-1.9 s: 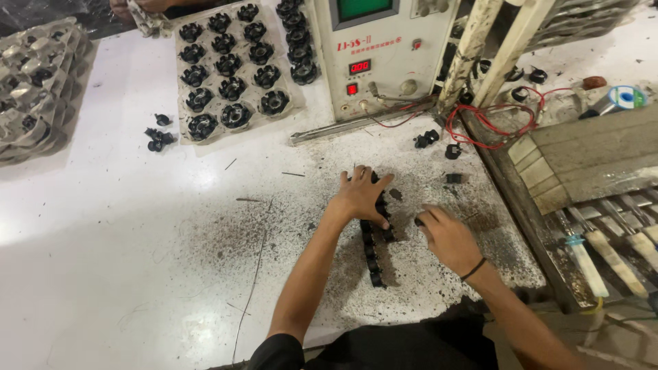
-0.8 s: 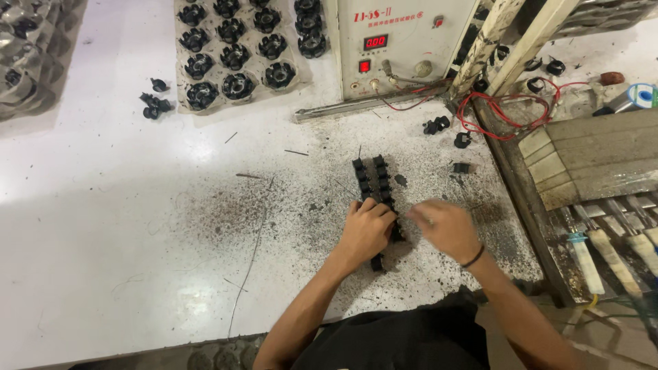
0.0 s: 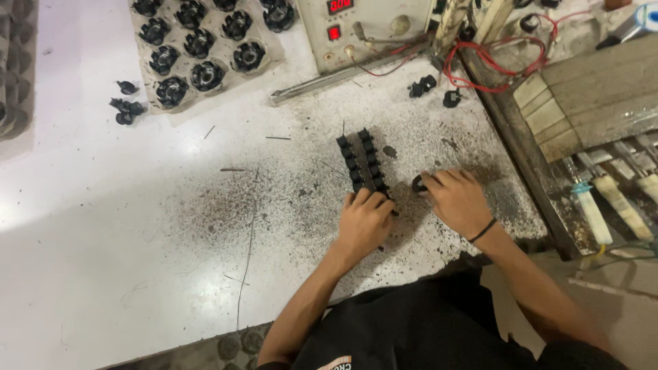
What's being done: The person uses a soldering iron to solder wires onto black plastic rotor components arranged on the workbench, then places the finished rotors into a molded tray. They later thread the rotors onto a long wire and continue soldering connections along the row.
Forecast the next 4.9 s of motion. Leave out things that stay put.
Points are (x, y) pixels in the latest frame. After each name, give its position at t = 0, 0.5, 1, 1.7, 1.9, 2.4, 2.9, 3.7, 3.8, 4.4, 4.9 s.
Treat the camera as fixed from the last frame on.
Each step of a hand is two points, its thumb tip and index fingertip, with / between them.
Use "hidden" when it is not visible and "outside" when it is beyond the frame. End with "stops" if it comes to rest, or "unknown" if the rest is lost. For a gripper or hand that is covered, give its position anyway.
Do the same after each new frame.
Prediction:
black plastic coil bobbin: (418, 184) (396, 225) stops
black plastic coil bobbin: (451, 99) (451, 99) (427, 145) (398, 241) stops
black plastic coil bobbin: (428, 82) (428, 82) (428, 82) (428, 82) (430, 85) (411, 136) (416, 135) (414, 145) (419, 140) (409, 142) (341, 121)
left hand: (387, 218)/(389, 208) (386, 218)/(388, 212) (393, 236)/(393, 224) (388, 234)/(388, 228) (393, 250)/(392, 241) (352, 180)/(351, 170) (344, 148)/(347, 134) (345, 176)/(347, 161) (343, 168)/(346, 154) (359, 134)/(362, 124) (339, 121)/(342, 115)
right hand: (431, 193)/(427, 175) (401, 229)/(411, 231) (442, 153)/(438, 146) (409, 195)/(414, 194) (411, 114)/(420, 88) (398, 156)/(398, 144) (400, 150)/(403, 146) (395, 168)/(396, 162) (397, 166)/(396, 156) (419, 157)/(420, 149) (355, 132)/(364, 132)

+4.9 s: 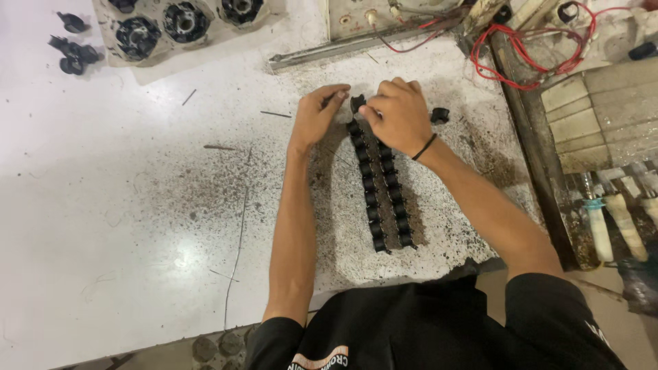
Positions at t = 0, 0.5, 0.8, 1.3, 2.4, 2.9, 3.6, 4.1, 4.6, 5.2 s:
white soldering iron with teal collar: (596, 216) (596, 216) (596, 216) (596, 216) (596, 216) (596, 216) (586, 218) (594, 284) (468, 220) (525, 265)
black plastic coil bobbin: (358, 104) (346, 109) (346, 112) (345, 109) hidden hidden (351, 116) stops
black plastic coil bobbin: (440, 115) (438, 126) (433, 122) (377, 103) hidden hidden (374, 111) stops
left hand: (344, 97)/(347, 89) (349, 110)/(351, 100) (345, 119)/(348, 101) (347, 116)/(347, 99) unknown
right hand: (364, 113)/(373, 114) (435, 125)/(433, 116) (441, 133)/(431, 118) (377, 102)/(380, 101) (471, 221)/(482, 212) (475, 223)/(485, 218) (561, 226)/(583, 224) (575, 281)/(591, 283) (467, 263)/(474, 258) (530, 273)/(516, 251)

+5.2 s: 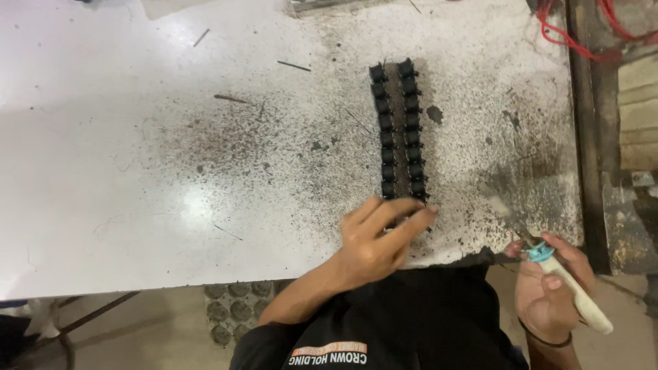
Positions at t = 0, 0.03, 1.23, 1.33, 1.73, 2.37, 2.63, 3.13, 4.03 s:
white soldering iron with teal collar: (551, 264) (547, 271) (512, 314) (511, 311) (508, 300) (525, 296) (519, 289) (515, 275) (491, 263)
left hand: (402, 227)/(428, 214) (402, 222)/(427, 209) (407, 246)/(418, 231) (407, 248)/(420, 233) (417, 254)/(425, 240) (402, 229)/(418, 207) (409, 231)/(417, 214) (408, 234)/(420, 218) (416, 216)/(427, 202)
right hand: (555, 273)/(542, 246) (550, 276)/(541, 253) (507, 309)/(510, 292) (506, 307)/(511, 290) (498, 295)/(505, 281) (524, 295)/(521, 275) (515, 288)/(516, 270) (503, 268)/(505, 248) (485, 263)/(496, 246)

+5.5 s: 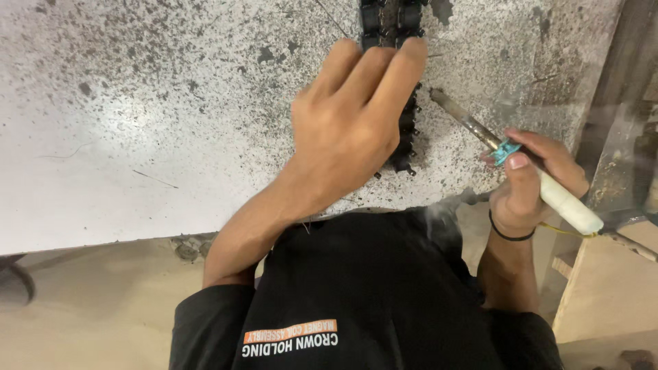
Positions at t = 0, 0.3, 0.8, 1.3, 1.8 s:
white soldering iron with teal collar: (519, 163) (515, 156) (501, 147) (526, 128) (507, 123)
long thin solder wire: (306, 225) (310, 213) (317, 214) hidden hidden
left hand: (390, 81)/(407, 63) (388, 94)/(400, 79) (402, 100)/(415, 79) (391, 56)/(409, 35) (397, 78)/(407, 62)
right hand: (519, 159)/(515, 137) (517, 148)/(512, 130) (483, 141)/(495, 119) (531, 120)/(526, 104) (493, 110)/(502, 94)

